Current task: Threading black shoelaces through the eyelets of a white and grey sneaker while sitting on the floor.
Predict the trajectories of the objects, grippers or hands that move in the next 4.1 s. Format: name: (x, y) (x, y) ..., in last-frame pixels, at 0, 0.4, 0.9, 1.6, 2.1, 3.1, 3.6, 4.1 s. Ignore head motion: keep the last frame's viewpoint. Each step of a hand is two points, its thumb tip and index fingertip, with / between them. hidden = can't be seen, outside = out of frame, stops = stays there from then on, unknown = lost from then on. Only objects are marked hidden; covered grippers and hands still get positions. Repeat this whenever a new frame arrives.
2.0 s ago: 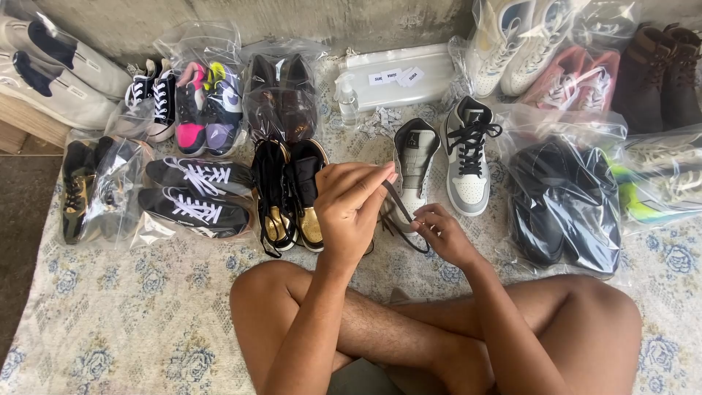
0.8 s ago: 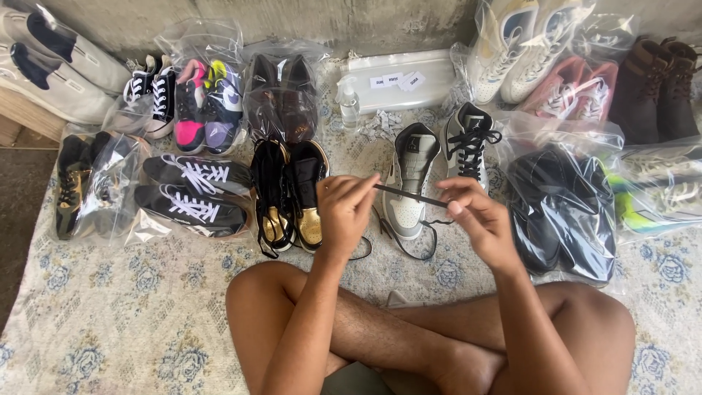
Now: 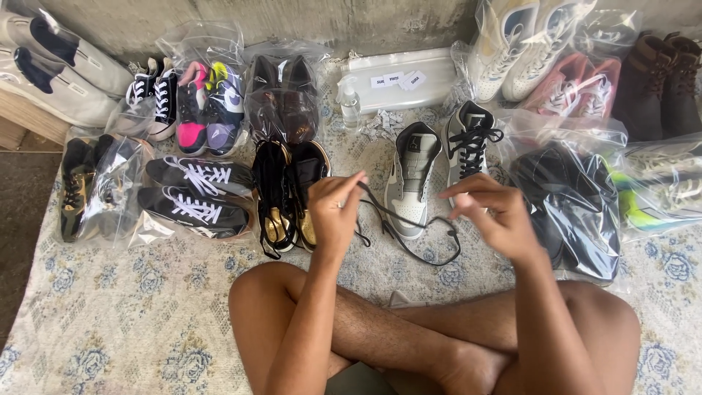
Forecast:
black shoelace: (408, 223) (420, 232) (425, 210) (442, 214) (432, 223) (418, 241) (418, 227) (419, 229)
left hand: (362, 184)/(365, 171) (411, 186)/(422, 177) (400, 201)/(406, 194) (408, 245)/(400, 250) (398, 243)/(397, 250) (394, 227)/(399, 243) (343, 191)/(347, 204) (357, 207)/(334, 197)
right hand: (461, 200)/(454, 220) (416, 207)/(414, 212) (447, 217)/(429, 225) (527, 169)/(505, 162) (457, 186)/(448, 202) (434, 206)/(432, 231) (462, 201)/(459, 224) (445, 196)/(437, 221)

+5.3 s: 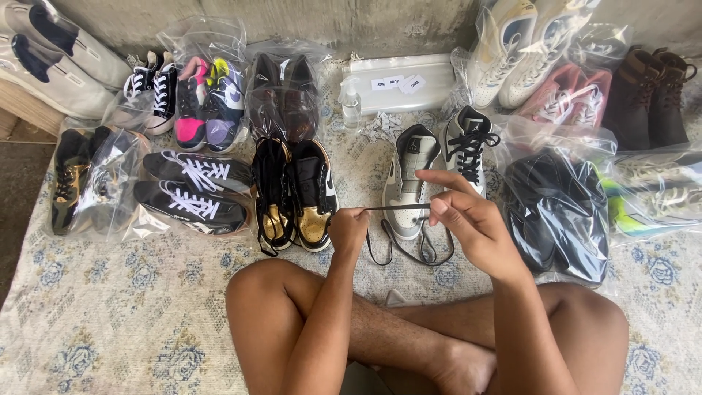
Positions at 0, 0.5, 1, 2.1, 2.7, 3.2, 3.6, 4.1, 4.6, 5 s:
black shoelace: (404, 225) (396, 249) (397, 233) (391, 239) (383, 223) (406, 214) (377, 237) (368, 225) (380, 225) (369, 228)
left hand: (370, 215)/(368, 211) (394, 216)/(405, 220) (378, 204)/(390, 215) (386, 201)/(397, 205) (352, 218)/(349, 223) (352, 224)/(348, 225) (378, 193)/(396, 207) (350, 201)/(344, 211) (330, 195)/(326, 203) (435, 237)/(432, 228)
right hand: (438, 203)/(429, 228) (398, 225)/(400, 238) (414, 215)/(413, 235) (409, 219)/(409, 236) (431, 210)/(427, 237) (501, 191)/(492, 229) (407, 211)/(402, 231) (432, 226)/(424, 237) (465, 231)/(462, 235) (436, 244)/(433, 244)

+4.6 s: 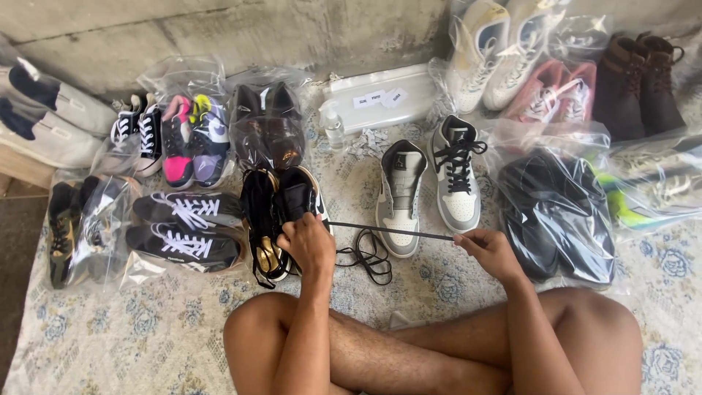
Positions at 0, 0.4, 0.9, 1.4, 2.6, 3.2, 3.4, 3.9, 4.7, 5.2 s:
black shoelace: (373, 241) (360, 247) (370, 246) (349, 244) (381, 267) (352, 256) (353, 255) (353, 255) (357, 251) (362, 251)
left hand: (320, 216)/(317, 224) (425, 252)/(422, 242) (403, 259)/(404, 256) (404, 252)/(406, 252) (397, 217)/(401, 217) (400, 219)/(404, 222) (404, 220)/(406, 223) (406, 220)/(407, 223) (415, 219)/(415, 221) (416, 227)/(413, 223)
right hand: (459, 240)/(457, 244) (430, 256)/(428, 257) (428, 257)/(427, 258) (417, 252)/(413, 252) (421, 223)/(421, 223) (425, 223)/(425, 221) (426, 223)/(425, 221) (426, 223)/(425, 221) (425, 221)/(425, 219) (449, 218)/(445, 220)

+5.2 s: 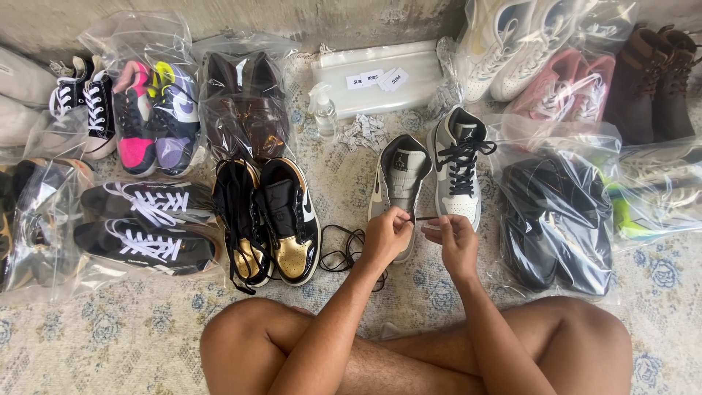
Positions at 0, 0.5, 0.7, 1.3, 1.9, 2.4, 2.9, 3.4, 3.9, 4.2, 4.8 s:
black shoelace: (349, 250) (351, 248) (354, 249) (428, 222) (437, 224) (439, 227) (423, 222) (407, 235) (414, 227) (422, 268) (423, 241)
left hand: (410, 226)/(407, 221) (406, 226)/(407, 221) (405, 227)/(404, 225) (408, 223)/(404, 229) (404, 225)/(400, 228) (404, 223)/(401, 227) (405, 232)/(407, 237) (391, 236)/(392, 246) (345, 218)/(348, 231) (410, 245)/(409, 254) (372, 231)/(374, 241)
right hand: (447, 218)/(442, 219) (481, 233)/(482, 230) (492, 233)/(493, 231) (575, 246)/(584, 247) (593, 257)/(601, 260) (679, 296)/(689, 292) (460, 296)/(461, 280) (422, 221)/(413, 233) (465, 227)/(465, 227) (429, 239)/(411, 227) (469, 227)/(466, 234)

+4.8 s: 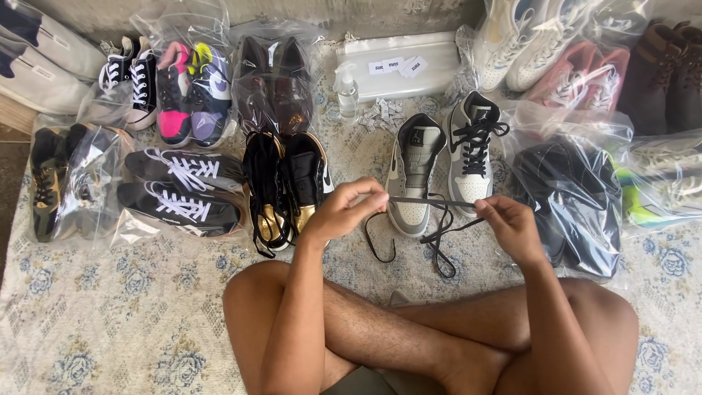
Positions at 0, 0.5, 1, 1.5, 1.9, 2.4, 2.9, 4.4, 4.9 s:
black shoelace: (433, 214) (439, 238) (434, 235) (433, 221) (433, 256) (432, 242) (437, 251) (457, 237) (457, 236)
left hand: (386, 198)/(387, 209) (379, 204)/(379, 214) (406, 215)/(407, 226) (342, 177)/(345, 187) (419, 216)/(410, 216) (411, 198)/(408, 203) (409, 194)/(394, 189) (396, 197)/(396, 192) (397, 202)/(396, 200)
right hand: (478, 205)/(475, 213) (470, 217)/(477, 212) (442, 217)/(434, 226) (478, 220)/(482, 220) (413, 210)/(406, 196) (428, 213)/(422, 212) (423, 198)/(418, 198) (410, 202)/(404, 203) (409, 202)/(402, 204)

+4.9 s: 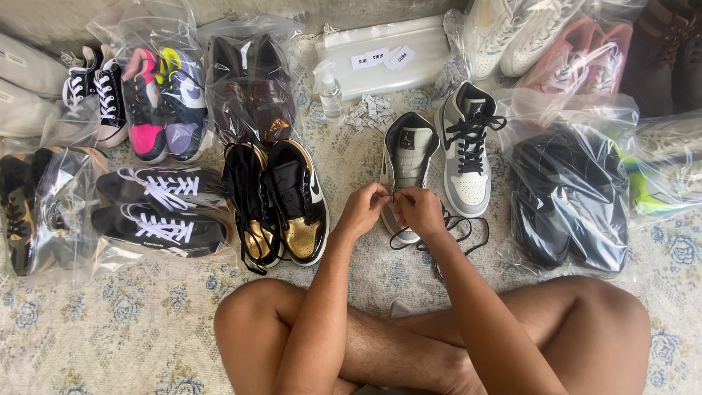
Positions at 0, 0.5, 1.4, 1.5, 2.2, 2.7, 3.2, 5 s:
black shoelace: (452, 233) (455, 233) (388, 200) (386, 200) (429, 245) (431, 247) (432, 230) (437, 223)
left hand: (388, 200)/(387, 197) (369, 201)/(370, 201) (276, 187)/(279, 185) (284, 181)/(288, 179) (391, 196)/(386, 195) (380, 194)/(378, 198) (374, 189)/(375, 194) (379, 189)/(379, 192)
right hand: (400, 199)/(393, 201) (401, 200)/(395, 200) (401, 199)/(397, 199) (400, 199)/(397, 199) (398, 200)/(395, 200) (406, 198)/(401, 194) (438, 201)/(432, 194) (265, 77)/(279, 112)

